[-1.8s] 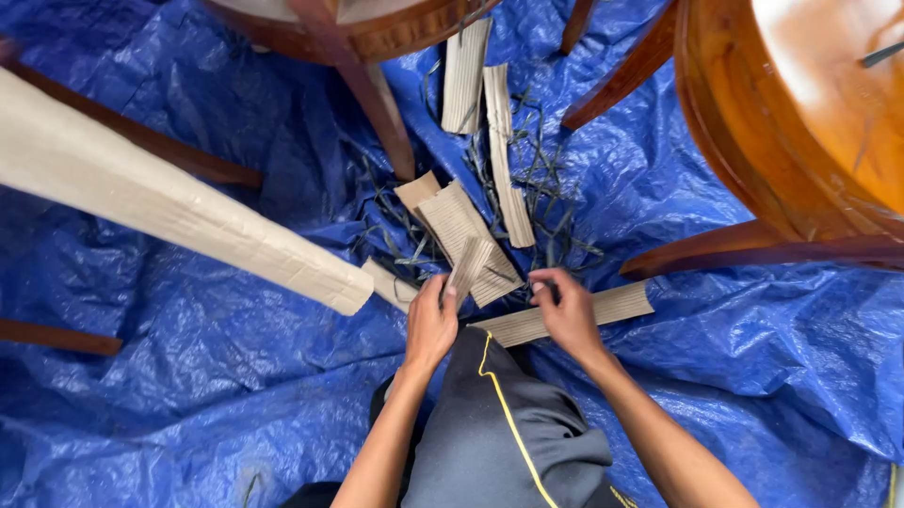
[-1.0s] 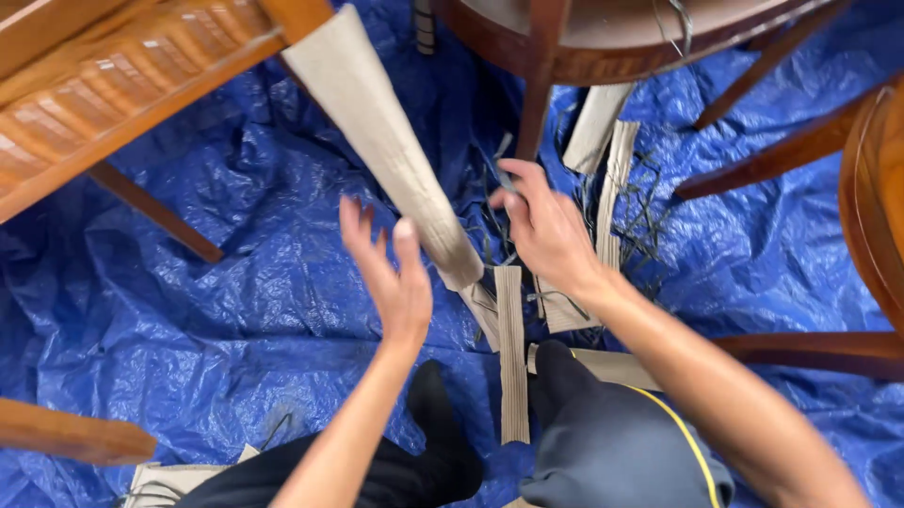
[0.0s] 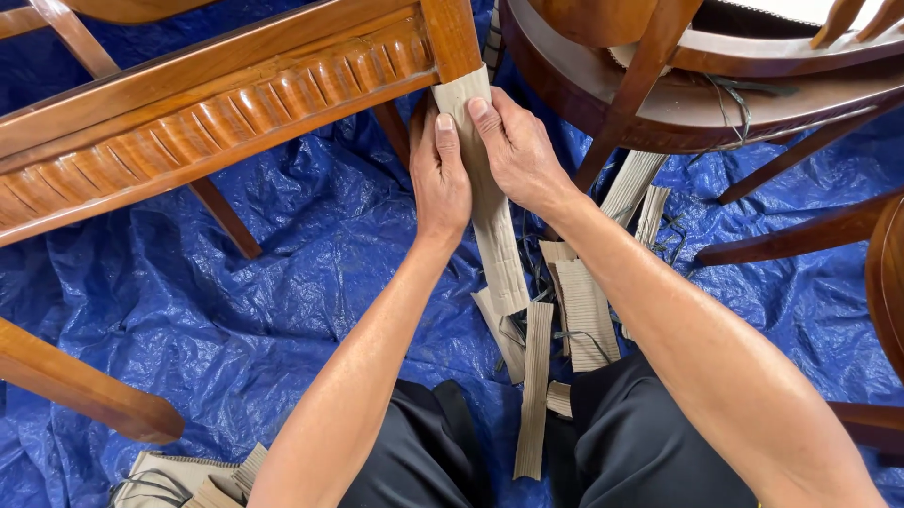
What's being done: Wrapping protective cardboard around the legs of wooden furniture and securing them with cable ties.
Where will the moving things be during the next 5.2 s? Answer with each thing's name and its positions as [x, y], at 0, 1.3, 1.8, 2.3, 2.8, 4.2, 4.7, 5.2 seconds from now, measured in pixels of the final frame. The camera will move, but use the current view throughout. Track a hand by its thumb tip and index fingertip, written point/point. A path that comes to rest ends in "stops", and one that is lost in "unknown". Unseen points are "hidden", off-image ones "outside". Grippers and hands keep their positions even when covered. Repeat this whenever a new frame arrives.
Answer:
dark green plastic tie: hidden [445, 123] [454, 136] [431, 103] [471, 123] [469, 114] stops
left hand: [442, 118]/[444, 95] [447, 121]/[438, 138] [447, 141]/[442, 143] [456, 145]/[453, 145] [433, 111]/[442, 114] [411, 128]/[417, 125] [410, 124]/[418, 120] [427, 124]/[409, 117]
right hand: [474, 98]/[465, 111] [460, 116]/[467, 117] [475, 129]/[461, 119] [463, 126]/[458, 115] [467, 131]/[457, 131] [492, 114]/[505, 119] stops

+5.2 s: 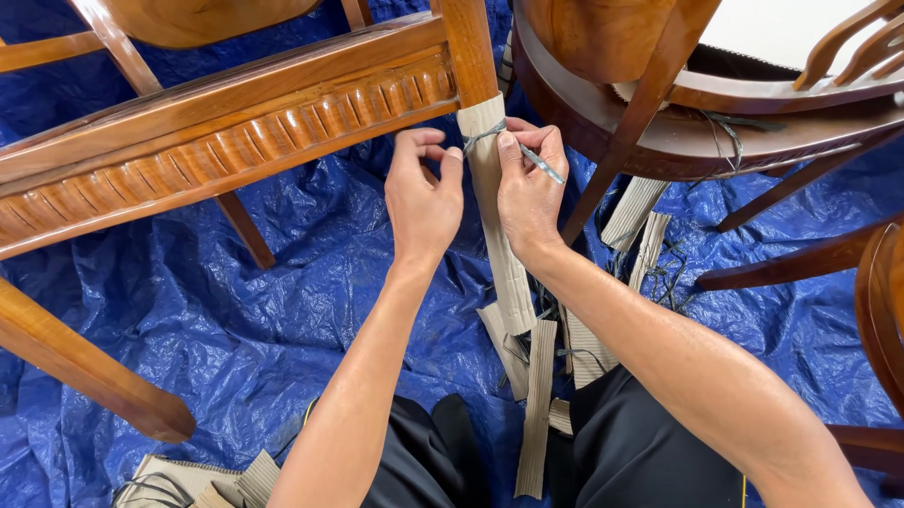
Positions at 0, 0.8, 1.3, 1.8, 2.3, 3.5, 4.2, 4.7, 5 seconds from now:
dark green plastic tie: [486, 134] [489, 137] [482, 139] [461, 136] [496, 122] [488, 113] [473, 128] [469, 126] [479, 137]
left hand: [448, 142]/[431, 135] [462, 138]/[448, 160] [461, 137]/[452, 156] [475, 140]/[459, 151] [475, 145]/[473, 118] [473, 146]/[469, 136] [479, 153]/[466, 137] [474, 151]/[464, 144] [467, 152]/[462, 140]
right hand: [504, 132]/[512, 142] [517, 145]/[518, 144] [500, 131]/[505, 136] [474, 142]/[473, 134] [482, 134]/[477, 129] [485, 144]/[486, 132] [485, 139]/[489, 141] stops

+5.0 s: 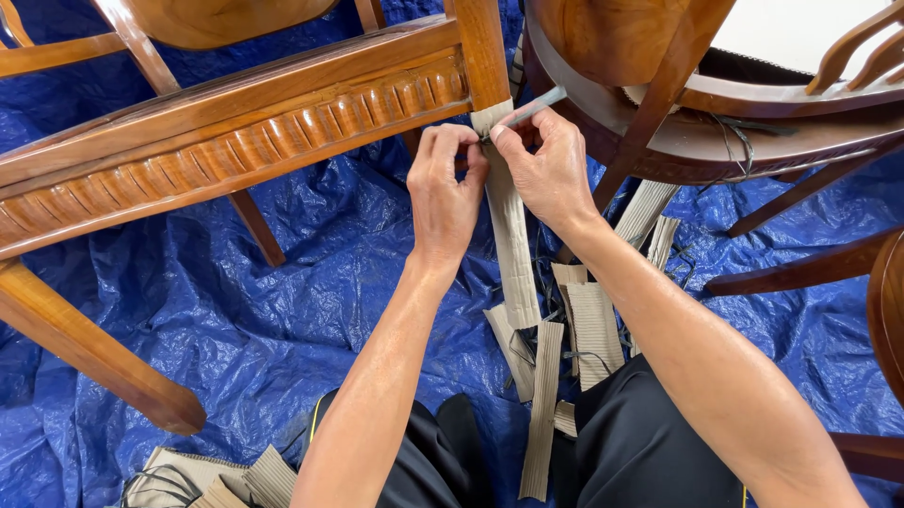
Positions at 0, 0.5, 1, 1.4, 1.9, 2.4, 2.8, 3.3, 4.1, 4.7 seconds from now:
dark green plastic tie: hidden hidden hidden hidden [528, 278] [515, 153] [518, 162] [527, 160] [445, 181] [491, 169]
left hand: [478, 149]/[473, 137] [462, 144]/[452, 147] [453, 145]/[446, 138] [447, 151]/[434, 132] [425, 155]/[425, 136] [461, 177]/[466, 139] [449, 159]/[445, 161] [459, 169]/[451, 179] [509, 189]/[493, 195] [437, 135]/[451, 131]
right hand: [494, 131]/[500, 135] [516, 118]/[518, 133] [529, 138]/[530, 149] [560, 279]/[561, 280] [524, 280]/[526, 283] [493, 160]/[487, 145] [535, 164]/[532, 158] [515, 173]/[506, 166] [494, 185]/[483, 170] [490, 170]/[477, 179]

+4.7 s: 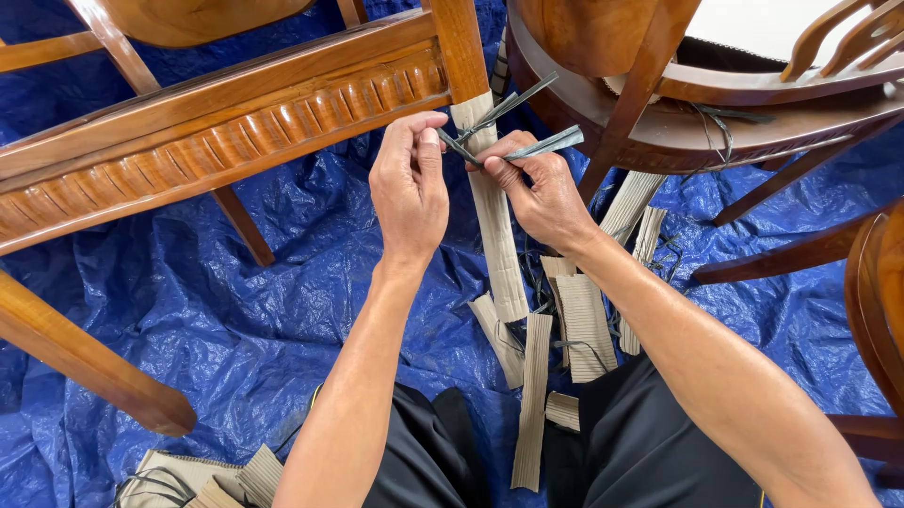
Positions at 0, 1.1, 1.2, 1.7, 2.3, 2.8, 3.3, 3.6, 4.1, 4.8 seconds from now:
dark green plastic tie: [487, 159] [496, 178] [488, 165] [485, 141] [487, 153] [482, 158] [474, 159] [484, 149] [488, 164] [494, 156]
left hand: [433, 126]/[446, 122] [478, 154]/[490, 166] [470, 159]/[478, 163] [423, 144]/[438, 148] [423, 146]/[437, 150] [432, 172]/[448, 177] [478, 158]/[476, 150] [480, 145]/[482, 135] [473, 165]/[475, 144] [484, 155]/[477, 154]
right hand: [486, 161]/[473, 170] [483, 174]/[491, 165] [481, 170]/[491, 162] [520, 132]/[521, 145] [503, 158]/[501, 146] [501, 152]/[500, 150] [485, 155]/[485, 143] [479, 161]/[482, 157] [487, 164]/[480, 156] [491, 151]/[500, 142]

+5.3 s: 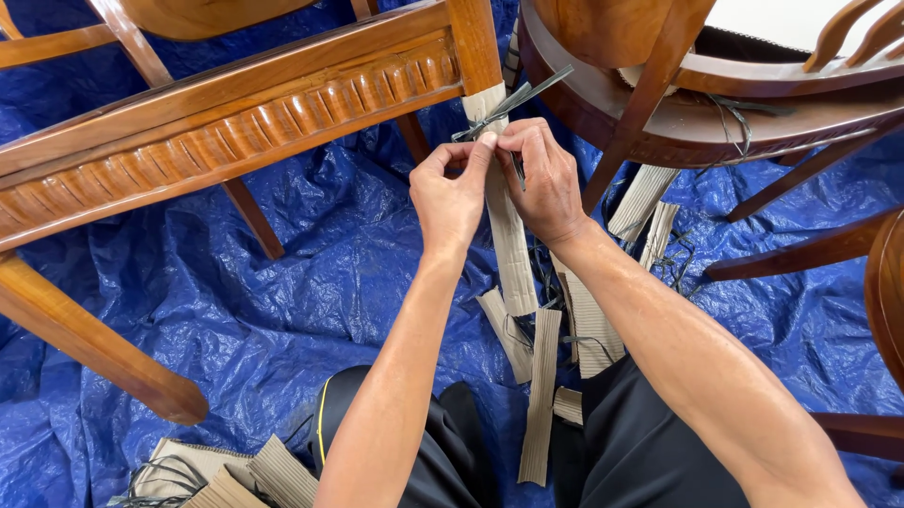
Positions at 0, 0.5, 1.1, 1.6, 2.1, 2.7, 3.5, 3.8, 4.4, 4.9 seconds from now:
dark green plastic tie: [507, 157] [507, 153] [491, 144] [490, 149] [493, 153] [479, 142] stops
dark green plastic tie: hidden hidden hidden hidden hidden hidden [604, 233] [558, 157] [514, 183] [447, 187]
left hand: [489, 137]/[479, 151] [488, 138]/[486, 149] [478, 137]/[485, 150] [461, 135]/[469, 137] [454, 141]/[460, 143] [504, 297]/[498, 295] [623, 242]/[627, 244] [538, 182]/[550, 163] [465, 159]/[481, 167] [389, 147]/[414, 164]
right hand: [499, 147]/[510, 142] [496, 152]/[506, 145] [498, 149]/[507, 149] [506, 155]/[514, 159] [519, 174]/[531, 168] [564, 240]/[578, 239] [597, 170]/[571, 216] [577, 167]/[564, 196] [508, 178]/[495, 162] [530, 153]/[529, 182]

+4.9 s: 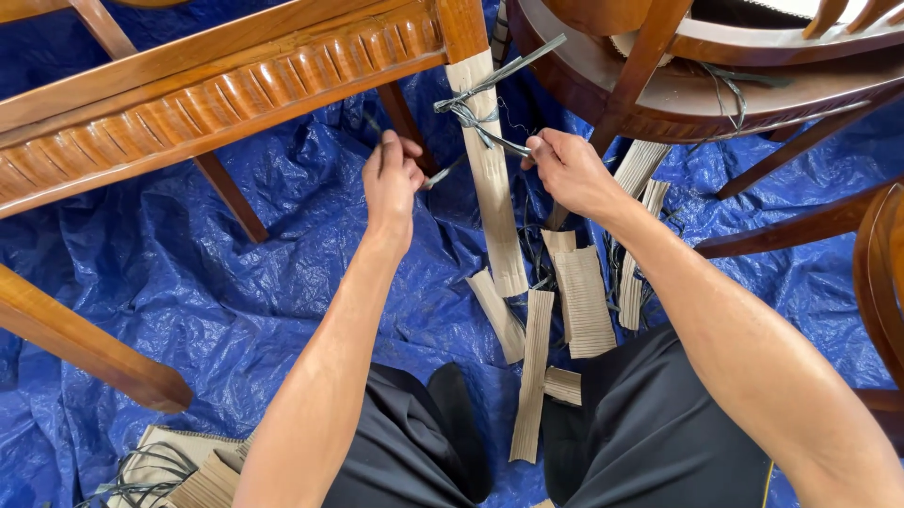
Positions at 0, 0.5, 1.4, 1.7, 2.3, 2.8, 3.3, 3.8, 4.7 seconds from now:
dark green plastic tie: [445, 172] [444, 161] [475, 177] [472, 174] [477, 166] [482, 185] [483, 178] [491, 185] [480, 161]
left hand: [385, 131]/[411, 149] [462, 166]/[452, 174] [484, 179]/[467, 172] [470, 157]/[461, 175] [479, 178]/[476, 182] [497, 173]/[492, 180] [483, 179]/[488, 157] [482, 154]/[488, 181] [438, 151]/[447, 146]
right hand: [531, 136]/[529, 167] [511, 170]/[505, 186] [475, 194]/[482, 194] [490, 172]/[489, 172] [488, 158]/[496, 150] [489, 183]/[484, 172] [499, 177]/[488, 167] [489, 176]/[492, 171] [494, 171]/[498, 167]

